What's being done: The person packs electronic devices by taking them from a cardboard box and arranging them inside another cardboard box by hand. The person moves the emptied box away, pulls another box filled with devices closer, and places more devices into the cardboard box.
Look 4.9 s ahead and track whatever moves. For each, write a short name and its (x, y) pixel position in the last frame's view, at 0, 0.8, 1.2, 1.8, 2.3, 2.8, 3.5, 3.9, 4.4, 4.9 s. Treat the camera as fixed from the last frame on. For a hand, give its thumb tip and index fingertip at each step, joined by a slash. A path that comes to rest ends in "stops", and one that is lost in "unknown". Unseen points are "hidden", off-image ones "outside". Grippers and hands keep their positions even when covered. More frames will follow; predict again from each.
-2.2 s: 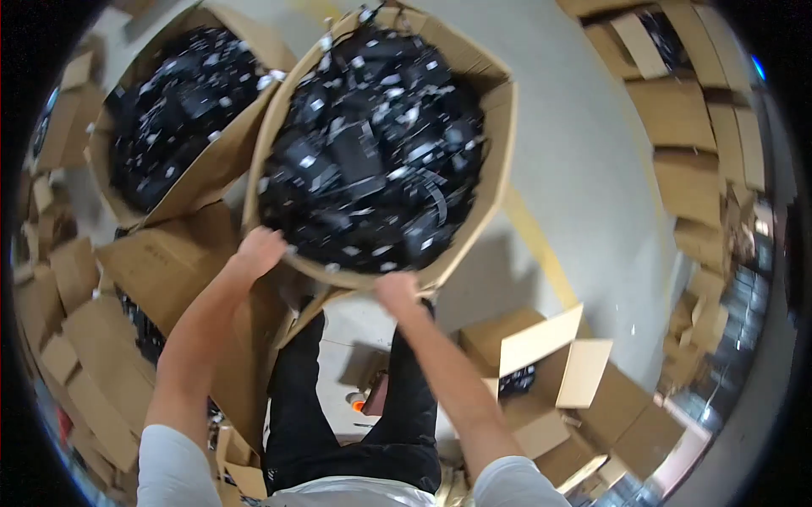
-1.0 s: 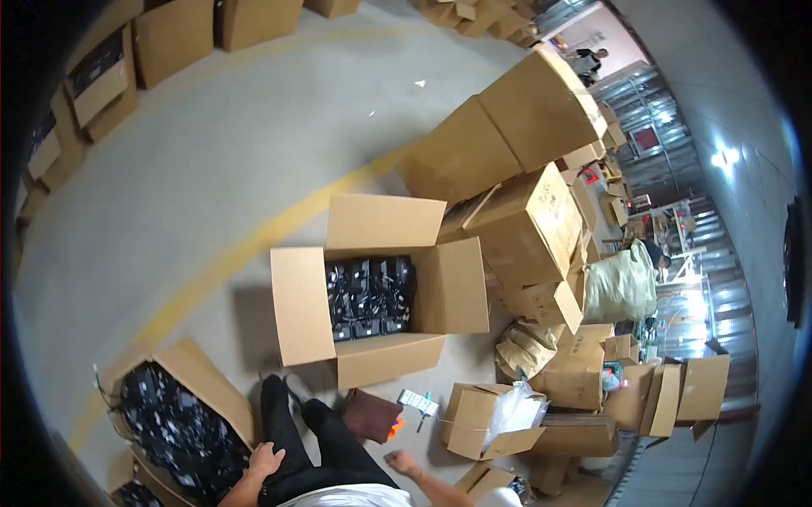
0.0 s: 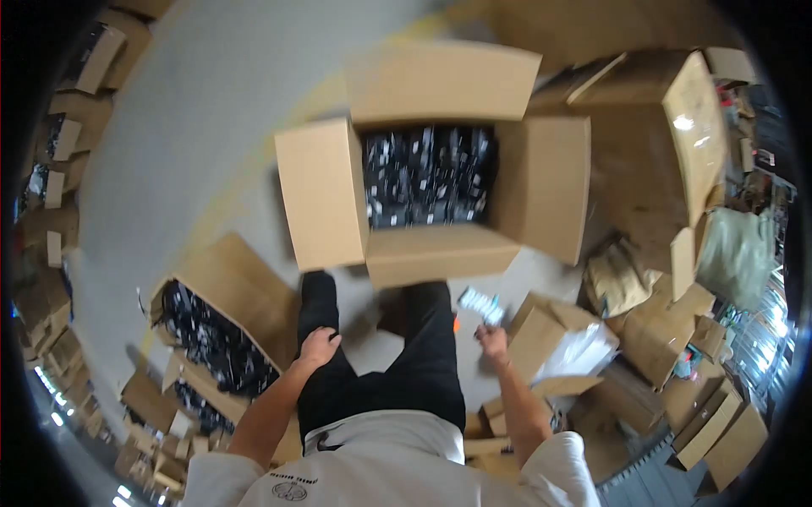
open-flapped cardboard box with rows of devices: (431, 175) (431, 175) (431, 175) (431, 175) (455, 185) (446, 188) (448, 182) stops
small stool with dark red seat: (395, 312) (418, 335) (399, 302) hidden hidden hidden hidden hidden hidden hidden
black electronic device with cable: hidden hidden hidden hidden hidden hidden (271, 334) (283, 368) (352, 339) (388, 254)
left hand: (339, 338)/(334, 332) (393, 312)/(394, 305) (376, 309)/(377, 308) (405, 264)/(399, 250) (379, 212)/(375, 204) (363, 197)/(364, 191) (278, 332)/(272, 333) (283, 368)/(264, 369) (308, 365)/(296, 354) (295, 373)/(285, 372)
right hand: (480, 328)/(479, 336) (413, 337)/(416, 324) (609, 377)/(607, 369) (482, 282)/(484, 278) (553, 212)/(564, 214) (534, 225)/(538, 223) (551, 211)/(567, 217) (516, 221)/(520, 205) (367, 340)/(362, 323) (402, 257)/(403, 239)

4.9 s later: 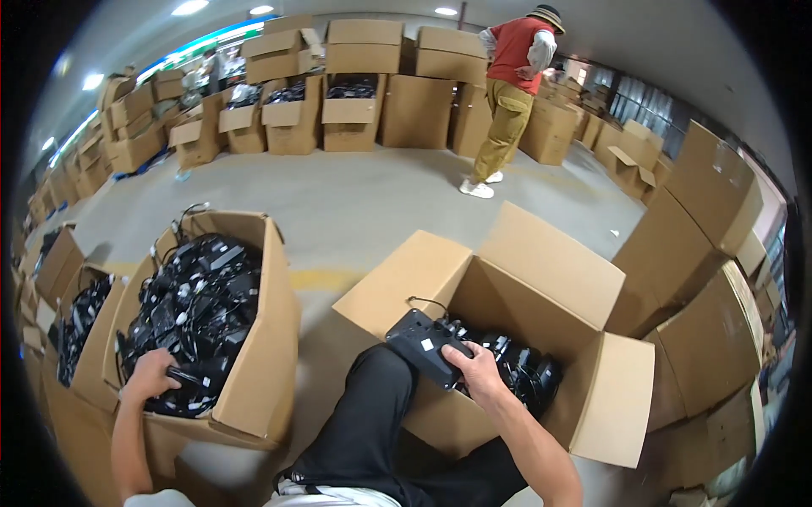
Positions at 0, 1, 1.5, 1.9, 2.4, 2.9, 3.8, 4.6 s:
black electronic device with cable: (429, 346) (536, 292) (563, 304) (538, 364) (548, 365) (546, 369) (543, 378) (543, 378)
black electronic device with cable: (190, 376) (509, 303) (493, 299) (484, 297) (508, 296) (545, 326) (503, 309) (496, 338)
left hand: (175, 385)/(171, 368) (509, 289)/(516, 292) (520, 294)/(520, 309) (490, 294)/(486, 298) (504, 313)/(504, 298) (514, 325)/(520, 323) (504, 320)/(501, 305) (499, 319)/(495, 310)
right hand: (448, 346)/(450, 346) (545, 306)/(539, 293) (553, 313)/(549, 311) (517, 368)/(532, 359) (551, 366)/(570, 352) (578, 331)/(569, 329) (508, 333)/(522, 326) (531, 326)/(524, 327)

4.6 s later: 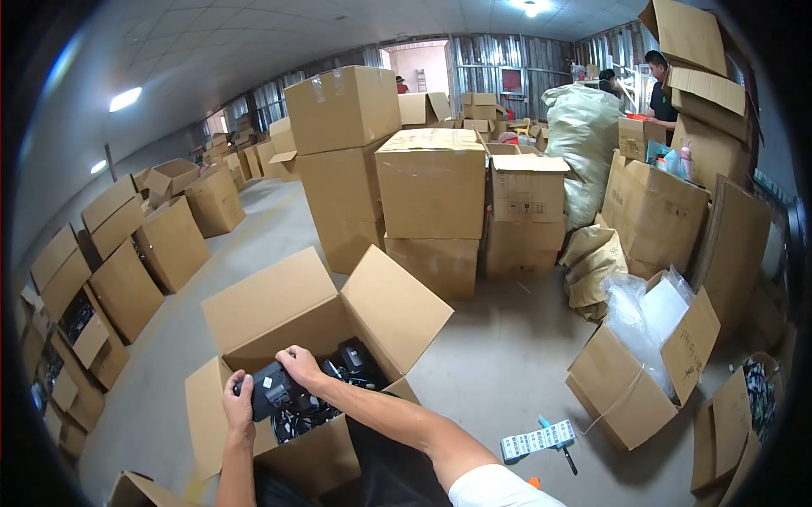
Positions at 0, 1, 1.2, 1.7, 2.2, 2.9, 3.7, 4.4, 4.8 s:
black electronic device with cable: (270, 388) (258, 363) (250, 354) (277, 399) (286, 400) (298, 396) (298, 397) (285, 394) (285, 394)
left hand: (250, 379)/(248, 375) (247, 365)/(254, 367) (249, 364)/(259, 366) (280, 403)/(278, 409) (283, 402)/(287, 405) (297, 401)/(300, 405) (305, 402)/(301, 409) (153, 467)/(150, 461) outside
right hand: (277, 356)/(280, 360) (255, 332)/(263, 324) (265, 343)/(270, 356) (315, 413)/(308, 405) (327, 397)/(316, 385) (361, 396)/(345, 377) (349, 396)/(352, 382) (364, 395)/(372, 390) (390, 375)/(396, 371)

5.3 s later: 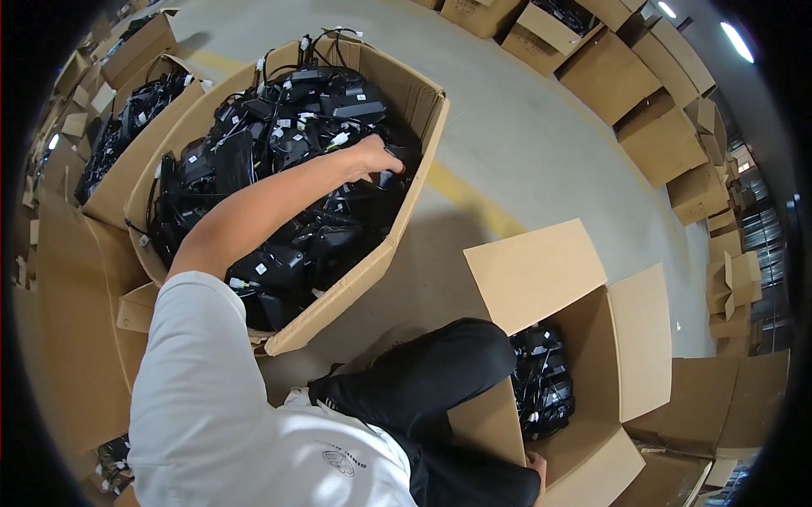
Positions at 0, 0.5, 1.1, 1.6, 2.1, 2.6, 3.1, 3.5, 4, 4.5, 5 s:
black electronic device with cable: (387, 177) (523, 251) (560, 392) (559, 408) (530, 428) (624, 400) (565, 307) (546, 300) (538, 307) stops
black electronic device with cable: hidden hidden (364, 175) (580, 414) (513, 445) (604, 396) (562, 317) (545, 308) (536, 314) stops
left hand: (403, 172)/(392, 162) (535, 249)/(533, 189) (330, 153)/(341, 129) (576, 357)/(571, 369) (508, 413)/(497, 392) (591, 381)/(585, 375) (556, 314)/(549, 302) (535, 305)/(531, 299) (528, 306)/(520, 316) (530, 335)/(523, 339) (528, 341)/(514, 337)
right hand: (524, 454)/(527, 454) (538, 299)/(542, 262) (592, 404)/(603, 383) (564, 373)/(557, 356) (548, 468)/(547, 449) (616, 421)/(600, 395) (520, 346)/(520, 341) (529, 350)/(542, 340) (527, 354)/(542, 341) (525, 374)/(542, 361) (529, 382)/(559, 364)

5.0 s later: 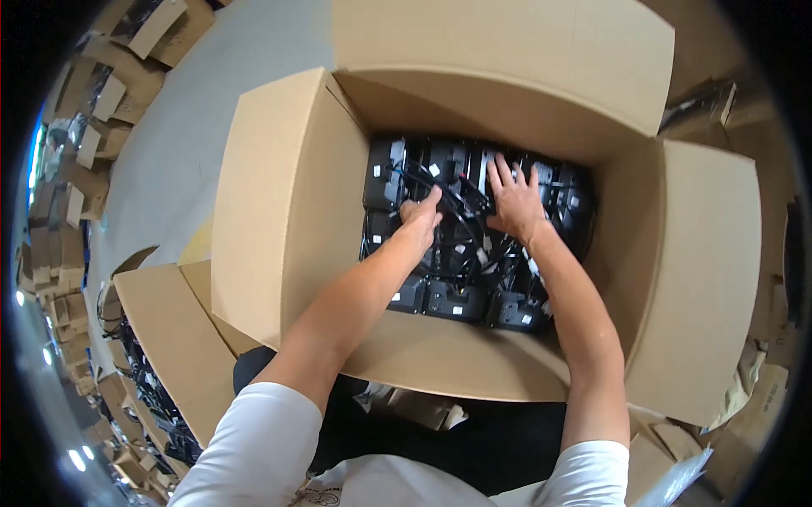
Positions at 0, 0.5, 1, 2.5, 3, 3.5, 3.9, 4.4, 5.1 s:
black electronic device with cable: hidden hidden hidden (520, 361) (306, 407) outside outside (175, 403) (523, 71)
black electronic device with cable: hidden hidden hidden (190, 411) (131, 418) hidden hidden (63, 373) (526, 38)
left hand: (437, 188)/(427, 197) (208, 197)/(249, 163) (194, 399)/(189, 391) (172, 413)/(174, 406) (133, 420)/(127, 402) outside/(116, 479) unknown
right hand: (493, 219)/(493, 161) (524, 234)/(520, 183) (550, 313)/(554, 288) (573, 402)/(553, 362) (334, 474)/(335, 403) outside unknown

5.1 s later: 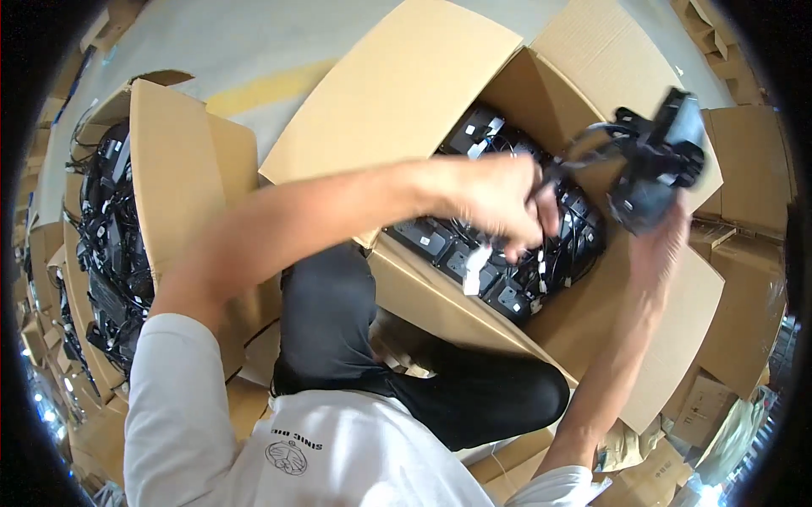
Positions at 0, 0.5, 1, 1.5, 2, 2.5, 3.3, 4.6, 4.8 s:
black electronic device with cable: (657, 162) (454, 194) (476, 209) hidden hidden hidden hidden hidden hidden
black electronic device with cable: (672, 152) (444, 189) (463, 210) hidden hidden hidden hidden hidden hidden
black electronic device with cable: hidden hidden (150, 290) (142, 282) (182, 287) (257, 275) (356, 340) (462, 215) (463, 196)
black electronic device with cable: hidden hidden (165, 332) (165, 332) (165, 332) (136, 349) (349, 372) (471, 222) (473, 203)
left hand: (541, 250)/(540, 236) (436, 112)/(459, 96) (105, 242)/(99, 222) (141, 295)/(128, 289) (107, 282)/(122, 244) (123, 344)/(112, 327) (300, 382)/(247, 253) (531, 168)/(482, 113) (520, 144)/(467, 87)
right hand: (683, 192)/(661, 168) (463, 186)/(457, 186) (460, 189)/(464, 196) (491, 206)/(491, 203) (175, 292)/(190, 229) (265, 293)/(265, 243) (421, 394)/(407, 336) (469, 212)/(477, 211) (468, 203)/(481, 203)

